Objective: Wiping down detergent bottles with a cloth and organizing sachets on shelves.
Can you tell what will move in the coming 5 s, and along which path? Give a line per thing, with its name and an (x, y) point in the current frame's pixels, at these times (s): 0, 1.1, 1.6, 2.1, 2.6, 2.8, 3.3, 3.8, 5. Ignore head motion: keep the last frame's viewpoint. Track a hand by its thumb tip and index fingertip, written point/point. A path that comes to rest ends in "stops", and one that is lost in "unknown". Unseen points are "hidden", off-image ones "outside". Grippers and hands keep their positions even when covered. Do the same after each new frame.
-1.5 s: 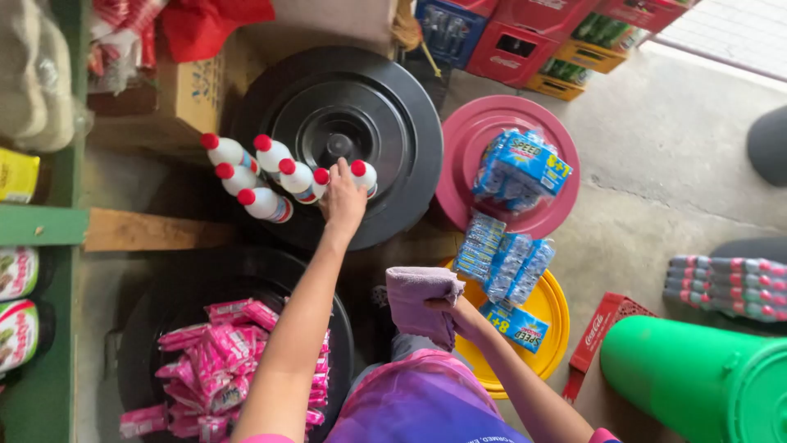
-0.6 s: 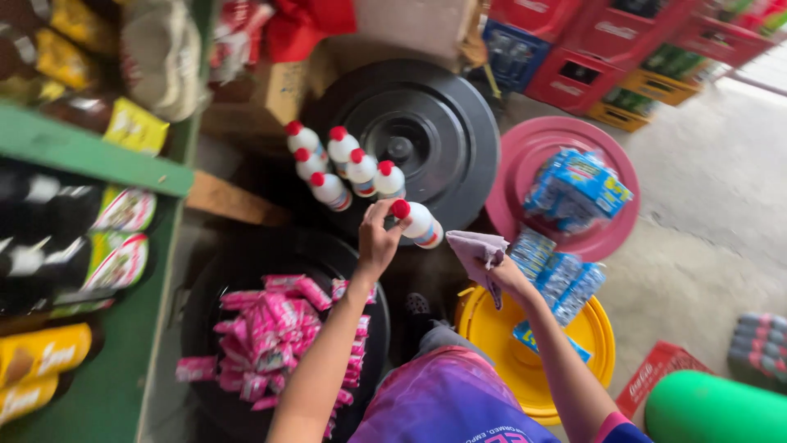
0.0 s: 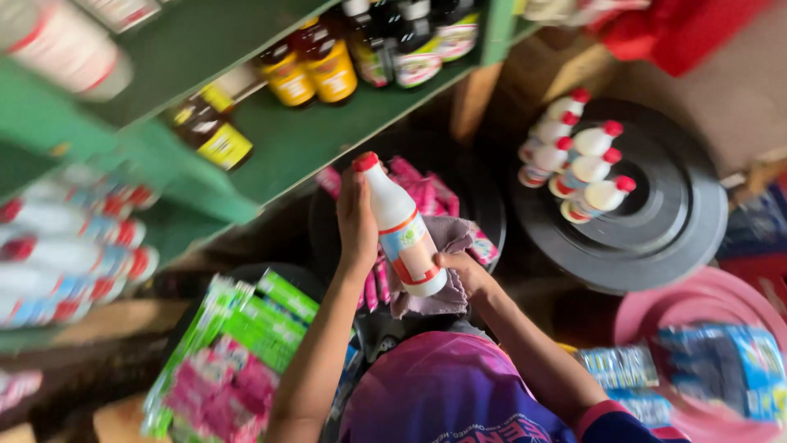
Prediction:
mauve cleaning cloth: (450, 265) (352, 179) (405, 225) (364, 163) (376, 293) (396, 187) (353, 213) (372, 271) (339, 218)
white bleach bottle with red cap: (401, 228) (371, 274) (369, 247) (381, 250) (367, 234) (405, 283) (392, 269) (373, 265) (383, 287)
left hand: (361, 174)/(372, 159) (349, 265)/(363, 262) (343, 243)/(376, 246) (373, 248)/(383, 251) (337, 238)/(369, 231) (354, 248)/(385, 241) (368, 250)/(375, 243) (362, 247)/(380, 241) (354, 282)/(373, 281)
right hand: (442, 256)/(433, 271) (352, 220)/(349, 197) (391, 275)/(386, 260) (350, 188)/(362, 169) (383, 344)/(356, 268) (366, 209)/(386, 189) (355, 229)/(354, 175) (352, 301)/(348, 232) (314, 231)/(331, 205)

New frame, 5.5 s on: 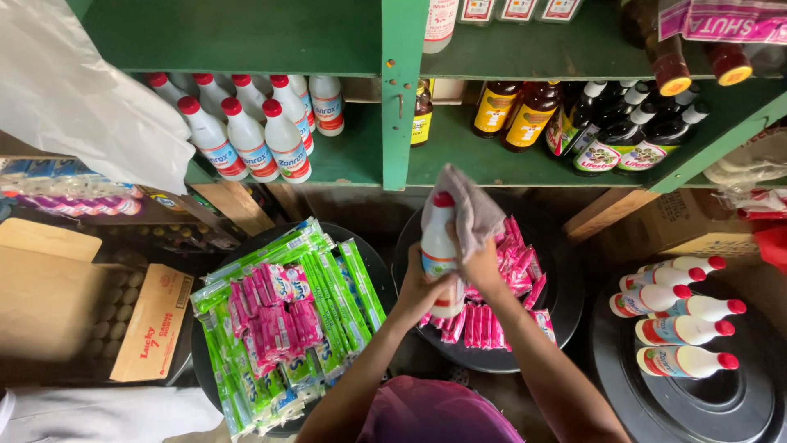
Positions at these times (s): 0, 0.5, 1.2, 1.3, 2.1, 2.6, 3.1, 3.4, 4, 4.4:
mauve cleaning cloth: (473, 212) (471, 245) (467, 235) (472, 217) (509, 332) (506, 339) (504, 338) stops
white bleach bottle with red cap: (441, 252) (440, 243) (446, 268) (444, 260) (338, 139) (336, 135) (339, 134) (341, 134) (330, 119) (324, 120)
left hand: (467, 278)/(439, 244) (469, 265)/(423, 229) (469, 299)/(441, 250) (461, 289)/(431, 245) (361, 155)/(320, 140) (349, 172)/(320, 152) (359, 163)/(321, 153) (360, 167)/(325, 153) (350, 150)/(318, 150) (343, 152)/(312, 148)
right hand: (448, 246)/(448, 225) (447, 233)/(441, 237) (446, 235)/(424, 210) (441, 215)/(426, 201) (525, 312)/(526, 309) (524, 320)/(520, 320) (520, 318)/(514, 320) stops

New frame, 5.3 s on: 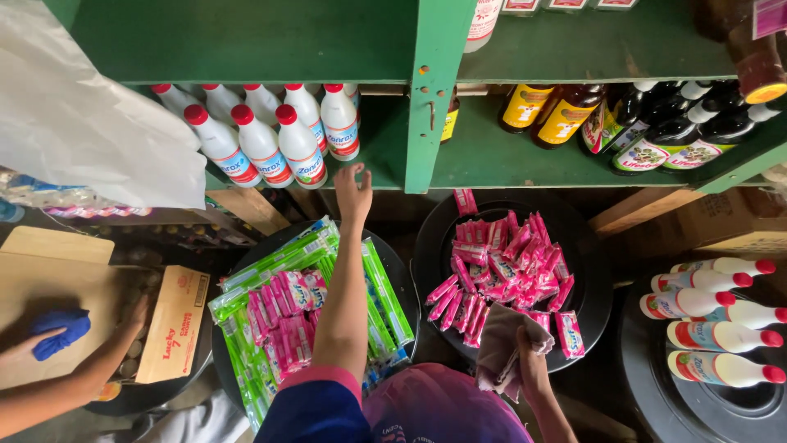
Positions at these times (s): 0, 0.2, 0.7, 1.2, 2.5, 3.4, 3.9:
mauve cleaning cloth: (507, 347) (502, 347) (542, 360) (589, 405) (658, 439) (499, 310) (499, 220)
white bleach bottle with red cap: (723, 369) (723, 369) (723, 369) (723, 369) outside (474, 233) (493, 298)
left hand: (371, 173)/(365, 166) (371, 194)/(365, 187) (532, 362)/(552, 346) (632, 381)/(623, 383) outside (464, 267)/(459, 244) (470, 297)/(486, 295)
right hand: (521, 329)/(518, 326) (525, 338)/(506, 337) (546, 366)/(528, 369) (615, 405)/(591, 395) outside/(669, 433) (485, 346)/(493, 291) (485, 233)/(489, 214)

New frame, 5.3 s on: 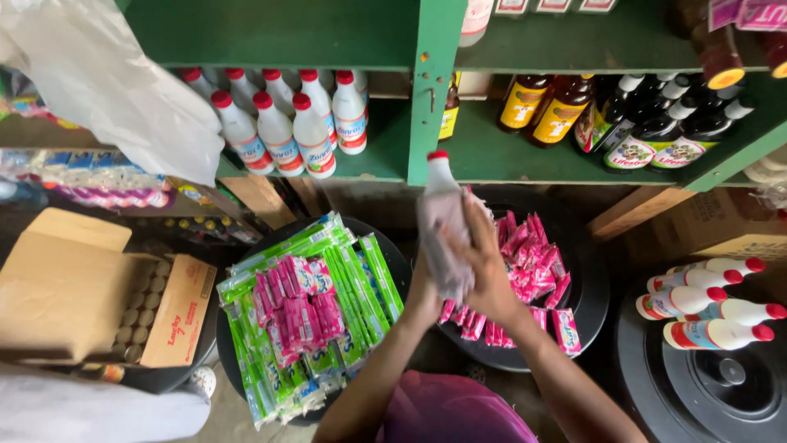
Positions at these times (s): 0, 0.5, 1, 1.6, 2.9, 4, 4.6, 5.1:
mauve cleaning cloth: (445, 240) (514, 227) (468, 236) (538, 244) (545, 219) (487, 288) (512, 328) (504, 328)
white bleach bottle with red cap: (443, 215) (474, 276) (473, 206) (490, 252) (495, 308) (379, 157) (352, 132) (346, 133)
left hand: (437, 255)/(452, 250) (444, 271)/(478, 279) (445, 222)/(467, 216) (473, 238)/(486, 268) (474, 282)/(503, 292) (402, 184)/(357, 163) (372, 155)/(337, 144) (361, 172)/(344, 166)
right hand: (430, 276)/(435, 223) (501, 239)/(487, 239) (446, 275)/(458, 218) (506, 253)/(497, 252) (567, 202)/(532, 226) (491, 265)/(491, 268) (520, 302)/(510, 314) (511, 300)/(506, 310)

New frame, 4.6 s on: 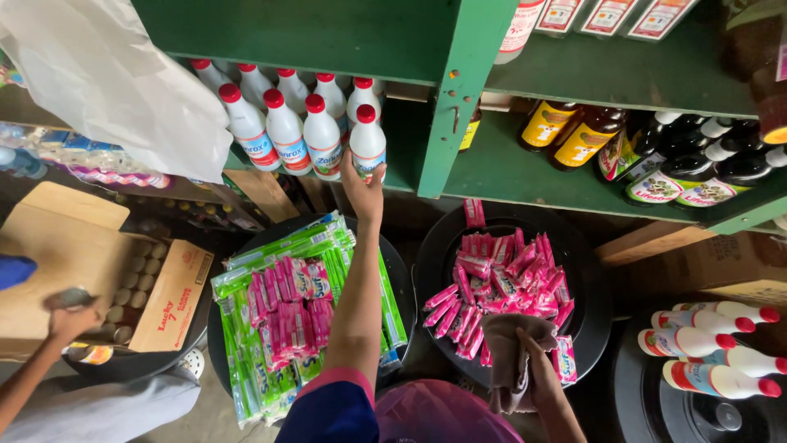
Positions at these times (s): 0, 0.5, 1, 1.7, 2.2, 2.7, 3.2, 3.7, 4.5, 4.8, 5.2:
mauve cleaning cloth: (512, 357) (503, 355) (498, 352) (502, 347) (551, 349) (593, 412) outside outside (562, 371) (519, 313) (533, 226)
white bleach bottle with red cap: (717, 380) (717, 380) (717, 380) (717, 380) (717, 380) (717, 380) (716, 371) (726, 386) (627, 297) (520, 246) (494, 312)
left hand: (385, 164)/(351, 150) (372, 178)/(355, 172) (376, 170)/(350, 165) (374, 192)/(347, 184) (525, 304)/(526, 302) (645, 378)/(645, 375) (724, 372)/(732, 361) (729, 397)/(735, 381) (638, 264)/(619, 239) (502, 255)/(513, 251) (473, 293)/(501, 313)
right hand: (523, 331)/(510, 340) (513, 329)/(506, 336) (506, 329)/(496, 337) (529, 327)/(513, 327) (575, 362)/(569, 351) (595, 414)/(574, 411) outside outside (592, 350)/(562, 333) (490, 353)/(504, 298) (537, 230)/(530, 228)

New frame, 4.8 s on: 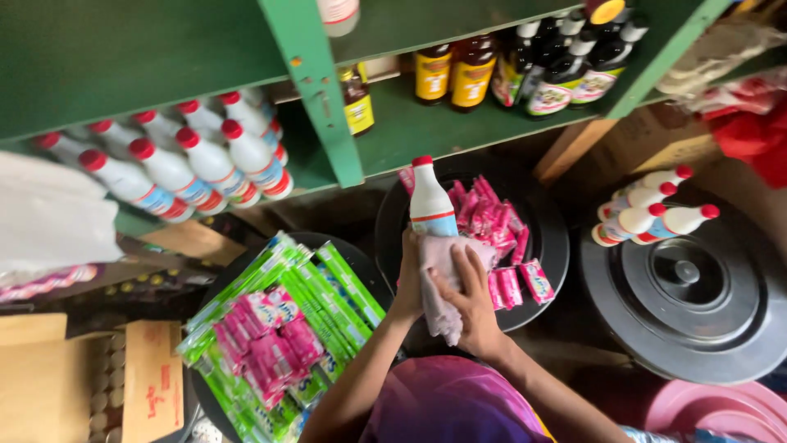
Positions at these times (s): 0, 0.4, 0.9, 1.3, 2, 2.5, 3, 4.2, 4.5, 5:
mauve cleaning cloth: (445, 281) (441, 191) (418, 246) (458, 224) (401, 234) (457, 188) (441, 171) (424, 216) (431, 271) (439, 217)
white bleach bottle with red cap: (432, 215) (442, 282) (421, 239) (442, 264) (397, 211) (434, 251) (424, 237) (428, 246) (400, 232) (413, 270)
left hand: (415, 232)/(429, 222) (416, 272)/(450, 280) (407, 248)/(440, 244) (436, 252)/(430, 243) (404, 238)/(417, 235) (405, 239)/(433, 245) (415, 239)/(425, 257) (415, 238)/(425, 232) (396, 252)/(411, 235) (430, 296)/(410, 260)
right hand: (432, 328)/(428, 272) (444, 194)/(442, 193) (405, 292)/(406, 235) (429, 244)/(435, 198) (394, 264)/(392, 218) (423, 207)/(427, 192) (415, 193)/(426, 181) (410, 245)/(427, 203) (416, 291)/(430, 236) (424, 241)/(424, 223)

